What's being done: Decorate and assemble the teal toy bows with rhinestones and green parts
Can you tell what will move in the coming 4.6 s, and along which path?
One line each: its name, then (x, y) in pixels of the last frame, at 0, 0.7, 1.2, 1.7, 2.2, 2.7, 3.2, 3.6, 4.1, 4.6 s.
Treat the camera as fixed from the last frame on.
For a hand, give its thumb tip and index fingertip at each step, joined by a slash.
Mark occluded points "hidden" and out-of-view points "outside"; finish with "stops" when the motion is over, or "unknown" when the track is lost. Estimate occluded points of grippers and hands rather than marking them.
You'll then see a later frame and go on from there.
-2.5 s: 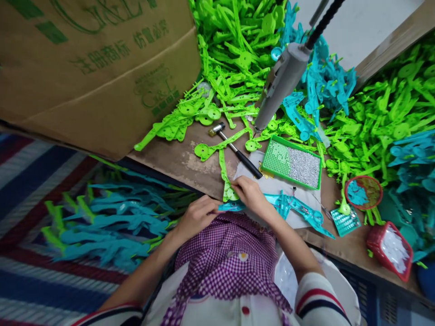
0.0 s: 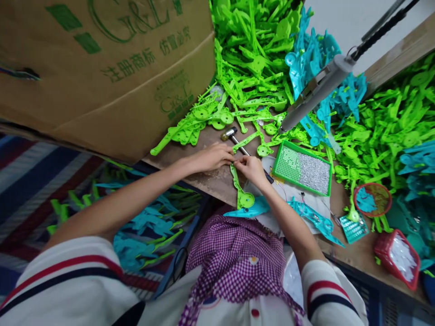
green plastic bow limb half: (237, 183) (237, 183) (238, 194) (237, 182) stops
right hand: (235, 163)/(237, 166) (235, 164)/(238, 167) (233, 168)/(231, 166) (241, 178)/(239, 169) (249, 174)/(247, 175) (243, 177)/(242, 180) (245, 174)/(243, 178) (240, 184)/(241, 185) stops

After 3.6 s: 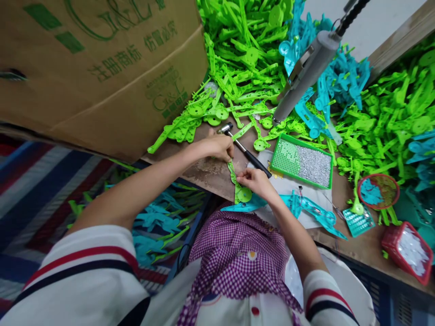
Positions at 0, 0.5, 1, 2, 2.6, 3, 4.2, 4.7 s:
left hand: (229, 160)/(230, 159) (230, 160)/(230, 158) (230, 160)/(231, 158) (229, 159)/(230, 158) (232, 164)/(238, 160) (235, 167)/(236, 167) (238, 183)/(239, 183) (238, 182)/(236, 183)
right hand: (237, 179)/(238, 179) (235, 178)/(238, 180) (235, 180)/(238, 180) (229, 177)/(236, 175) (230, 169)/(234, 169) (233, 168)/(232, 169) (245, 190)/(244, 190) (253, 200)/(246, 194)

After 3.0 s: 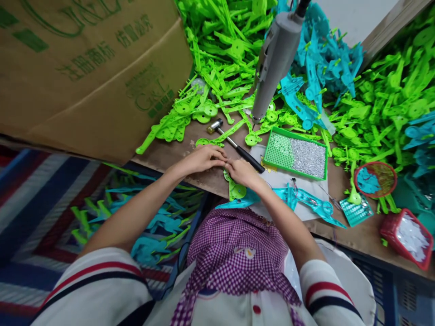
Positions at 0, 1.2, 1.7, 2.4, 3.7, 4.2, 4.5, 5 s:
teal toy bow body: (290, 197) (290, 197) (290, 197) (290, 197) (291, 196) (296, 195) stops
green plastic bow limb half: (228, 177) (228, 175) (227, 175) (227, 173) (224, 169) stops
left hand: (226, 164)/(228, 164) (230, 180)/(232, 180) (230, 179)/(229, 180) (230, 179)/(228, 180) (241, 194)/(252, 196) stops
right hand: (225, 165)/(225, 166) (237, 186)/(237, 186) (246, 195)/(239, 190) (254, 199)/(248, 193) (260, 190)/(256, 186) (275, 190)/(274, 185) (275, 190)/(274, 188) (282, 189)/(280, 186)

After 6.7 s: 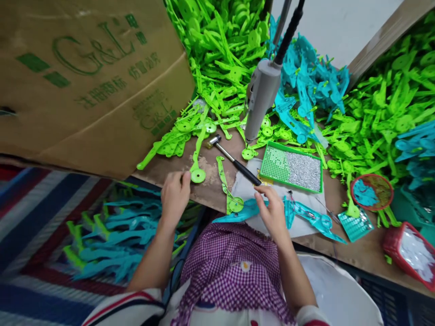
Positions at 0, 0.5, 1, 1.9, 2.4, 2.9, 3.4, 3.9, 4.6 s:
green plastic bow limb half: (224, 184) (223, 183) (225, 181) (226, 186) (229, 191) (226, 184) stops
clear plastic blade-shaped insert: (321, 138) (321, 138) (321, 138) (321, 138) (318, 138) (301, 160) (211, 185) (216, 184) (221, 183)
left hand: (190, 176)/(190, 178) (218, 176)/(220, 174) (222, 176)/(224, 174) (227, 174)/(221, 174) (222, 190)/(226, 184) (257, 204)/(259, 186) (217, 194)/(217, 184) (222, 192)/(220, 181) (226, 191)/(224, 179)
right hand: (253, 196)/(248, 191) (225, 187)/(225, 182) (227, 188)/(223, 183) (241, 177)/(237, 167) (310, 136)/(314, 141) (302, 199)/(316, 188) (258, 205)/(255, 191) (243, 205)/(238, 198) (243, 205)/(237, 198)

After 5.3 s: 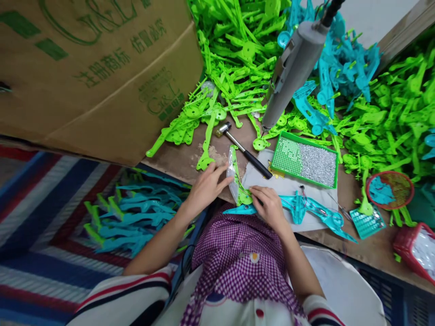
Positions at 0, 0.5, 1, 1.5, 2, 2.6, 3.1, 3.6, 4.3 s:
green plastic bow limb half: (207, 140) (207, 140) (207, 140) (207, 140) (207, 140) (205, 136) (223, 167) (235, 177) (236, 177)
left hand: (233, 178)/(231, 165) (233, 166)/(237, 156) (230, 166)/(235, 157) (229, 167)/(233, 158) (228, 157)/(230, 149) (210, 165)/(199, 151) (231, 179)/(220, 176) (232, 169)/(235, 162) (235, 166)/(236, 163)
right hand: (253, 198)/(247, 190) (252, 198)/(247, 191) (251, 199)/(247, 191) (251, 198)/(247, 191) (253, 197)/(247, 190) (241, 205)/(233, 199) (230, 203)/(234, 185) (248, 194)/(245, 190) (249, 192)/(246, 190)

